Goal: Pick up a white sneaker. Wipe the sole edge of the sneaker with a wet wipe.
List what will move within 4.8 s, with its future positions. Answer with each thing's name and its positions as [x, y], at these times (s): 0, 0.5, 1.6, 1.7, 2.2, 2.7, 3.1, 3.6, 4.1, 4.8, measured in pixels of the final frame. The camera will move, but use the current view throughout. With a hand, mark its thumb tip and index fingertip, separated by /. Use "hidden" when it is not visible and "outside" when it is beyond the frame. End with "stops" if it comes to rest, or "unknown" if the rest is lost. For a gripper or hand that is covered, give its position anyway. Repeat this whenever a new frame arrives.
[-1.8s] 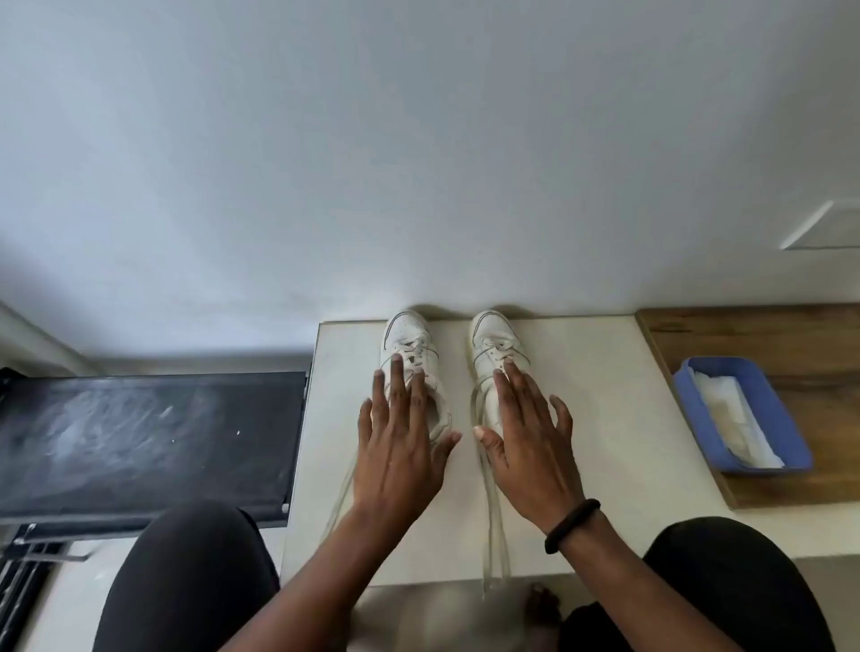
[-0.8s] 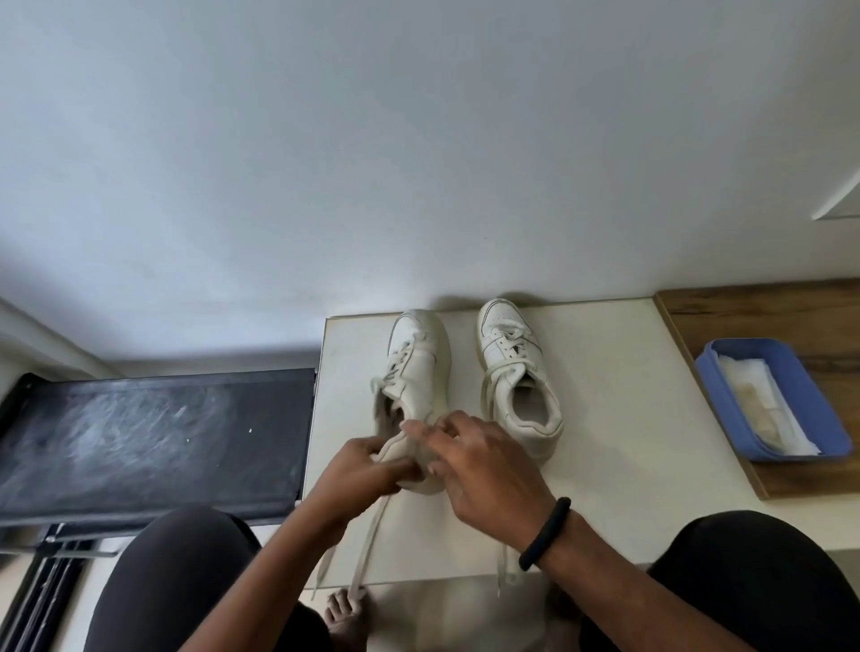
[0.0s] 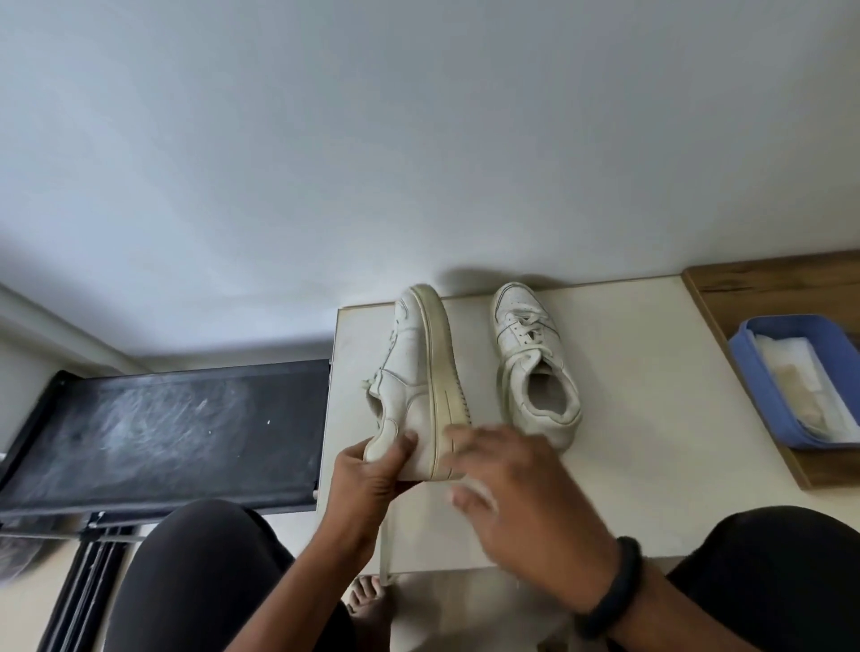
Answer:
white sneaker: [419, 383] [440, 333] [430, 377] [432, 385] [636, 332] [740, 359] [747, 362] [718, 359] [548, 350] [409, 369]
stained wet wipe: [798, 398] [798, 398] [798, 398] [798, 398] [798, 398] [798, 398] [790, 383] [796, 379] [713, 309] [486, 372]
left hand: [417, 435]/[422, 447] [441, 445]/[446, 442] [446, 424]/[433, 390] [443, 419]/[441, 396] [657, 351]/[627, 325] [775, 380]/[721, 347] [783, 393]/[729, 362] [749, 388]/[703, 357] [589, 398]/[537, 352] [411, 400]/[413, 378]
right hand: [451, 492]/[438, 461] [501, 399]/[479, 363] [504, 394]/[497, 379] [556, 364]/[542, 371] [689, 344]/[669, 342] outside/[848, 401] [796, 389]/[813, 393] [814, 370]/[806, 356] [738, 319]/[735, 296] [493, 409]/[494, 357]

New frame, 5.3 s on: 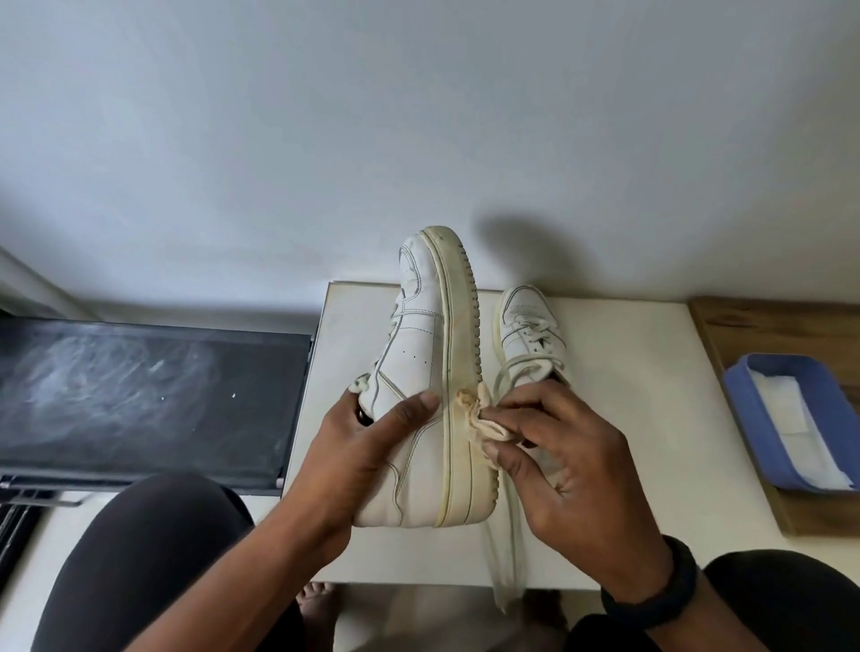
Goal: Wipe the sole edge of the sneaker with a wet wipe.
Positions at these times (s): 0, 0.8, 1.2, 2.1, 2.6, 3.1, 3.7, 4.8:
white sneaker: [430, 380] [438, 394] [440, 391] [455, 392] [472, 407] [459, 396] [476, 392] [497, 386]
stained wet wipe: [484, 414] [476, 464] [491, 430] [488, 431] [502, 418] [483, 438] [519, 382] [613, 179]
left hand: [443, 405]/[422, 384] [451, 417]/[428, 395] [448, 408]/[432, 392] [462, 421]/[449, 406] [476, 438]/[466, 407] [467, 432]/[454, 407] [479, 448]/[467, 384] [489, 474]/[453, 358]
right hand: [491, 440]/[483, 413] [495, 455]/[473, 449] [502, 423]/[488, 415] [514, 423]/[491, 413] [543, 409]/[507, 404] [523, 421]/[489, 425] [559, 372]/[527, 372] [646, 180]/[611, 169]

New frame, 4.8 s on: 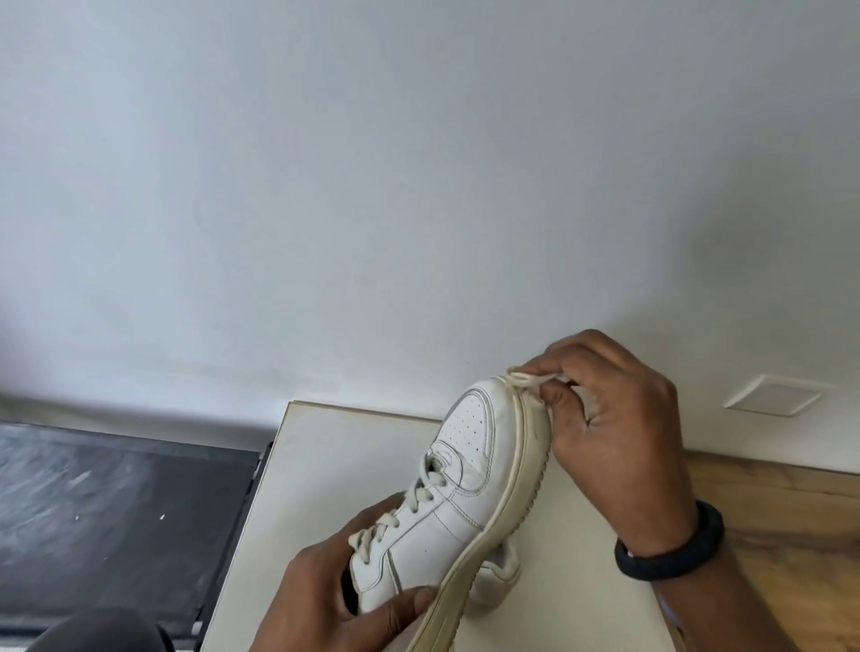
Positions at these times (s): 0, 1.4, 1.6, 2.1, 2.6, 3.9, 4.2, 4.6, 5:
white sneaker: [446, 522] [457, 522] [453, 525] [429, 524] [420, 506] [402, 499] [399, 497] [395, 491] [392, 486]
stained wet wipe: [527, 382] [540, 399] [530, 420] [483, 437] [478, 422] [444, 484] [436, 487] [439, 489] [428, 503]
left hand: [435, 605]/[414, 497] [450, 639]/[417, 501] [453, 649]/[425, 514] [440, 598]/[421, 521] [421, 569]/[409, 528] [399, 544]/[390, 516] [395, 541]/[386, 517] [392, 534]/[384, 511] [395, 534]/[381, 507]
right hand: [547, 381]/[526, 375] [557, 390]/[531, 386] [553, 407]/[524, 410] [516, 435]/[489, 433] [507, 417]/[484, 408] [476, 479]/[453, 470] [462, 482]/[444, 477] [465, 485]/[446, 481] [453, 502]/[434, 494]

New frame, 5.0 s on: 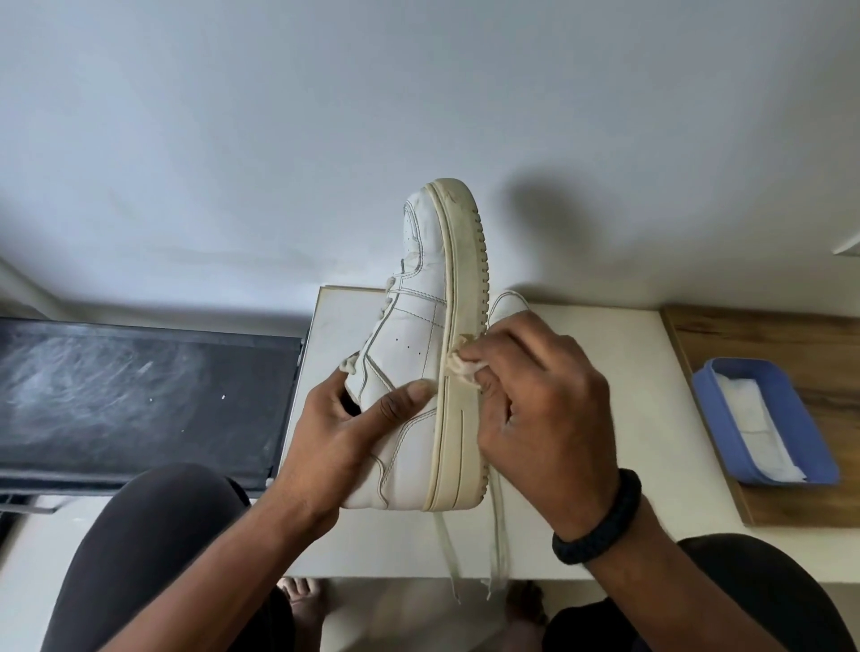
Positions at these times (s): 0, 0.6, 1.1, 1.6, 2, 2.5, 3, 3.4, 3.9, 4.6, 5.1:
white sneaker: [423, 350] [419, 347] [404, 343] [397, 342] [390, 342] [386, 353] [381, 362] [385, 380] [388, 395] [404, 431] [398, 361]
stained wet wipe: [465, 363] [457, 389] [431, 432] [456, 417] [449, 429] [436, 447] [445, 429] [429, 455] [436, 440] [445, 417] [434, 307]
left hand: [430, 396]/[415, 372] [426, 387]/[414, 371] [414, 380]/[412, 373] [406, 369]/[400, 363] [400, 368]/[396, 360] [392, 364]/[392, 356] [382, 361]/[388, 357] [380, 366]/[398, 368] [381, 369]/[400, 380] [401, 402]/[427, 421] [328, 349]/[381, 339]
right hand: [493, 361]/[470, 354] [483, 380]/[458, 380] [465, 427]/[439, 429] [490, 420]/[464, 415] [483, 427]/[456, 422] [467, 439]/[441, 441] [474, 431]/[448, 423] [460, 445]/[435, 441] [470, 434]/[444, 430] [476, 408]/[452, 399] [452, 302]/[440, 297]

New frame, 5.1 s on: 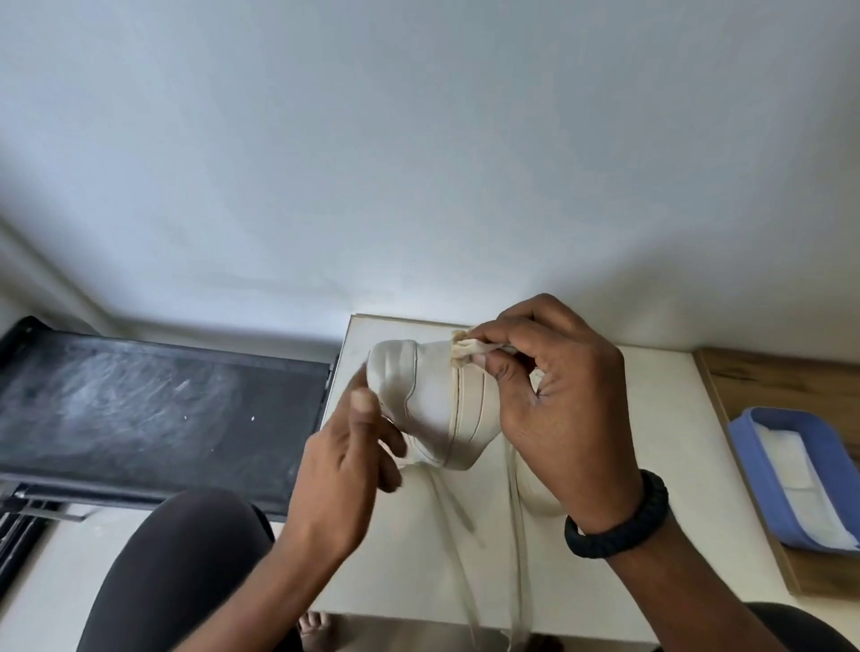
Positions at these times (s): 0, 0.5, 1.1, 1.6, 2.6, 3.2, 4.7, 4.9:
white sneaker: [433, 401] [432, 389] [443, 419] [455, 424] [441, 400] [439, 391] [440, 409] [424, 413]
stained wet wipe: [469, 348] [472, 345] [488, 360] [519, 363] [520, 373] [510, 387] [501, 381] [456, 409]
left hand: [370, 388]/[415, 375] [468, 438]/[425, 344] [482, 465]/[429, 369] [464, 469]/[450, 371] [450, 454]/[430, 358] [479, 459]/[431, 356] [470, 428]/[415, 358] [464, 424]/[410, 367]
right hand: [487, 344]/[476, 339] [493, 344]/[478, 335] [496, 363]/[489, 353] [543, 364]/[527, 346] [551, 371]/[525, 357] [544, 377]/[515, 370] [535, 373]/[512, 365] [491, 396]/[470, 392]

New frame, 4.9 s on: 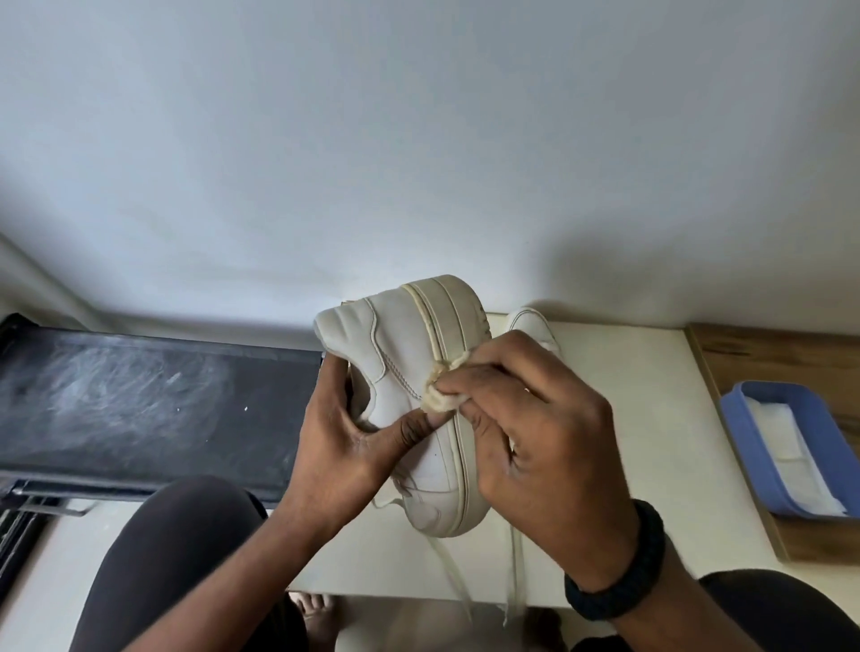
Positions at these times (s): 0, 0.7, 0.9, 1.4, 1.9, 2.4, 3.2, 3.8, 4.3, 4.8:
white sneaker: [410, 397] [414, 415] [419, 410] [409, 421] [416, 424] [419, 424] [403, 420] [399, 423] [388, 422] [386, 407]
stained wet wipe: [441, 391] [442, 391] [476, 373] [434, 399] [442, 394] [457, 382] [449, 393] [441, 402] [427, 442] [443, 420]
left hand: [450, 406]/[395, 351] [421, 387]/[393, 348] [420, 383]/[390, 340] [411, 374]/[387, 343] [424, 393]/[422, 362] [426, 383]/[415, 366] [410, 376]/[400, 357] [398, 363]/[394, 357] [383, 359]/[387, 366] [373, 347]/[377, 365]
right hand: [475, 377]/[454, 373] [465, 385]/[445, 387] [506, 369]/[483, 363] [467, 391]/[444, 395] [477, 387]/[448, 388] [479, 397]/[458, 382] [478, 397]/[451, 391] [464, 407]/[443, 400] [439, 432]/[425, 433] [452, 424]/[439, 415]

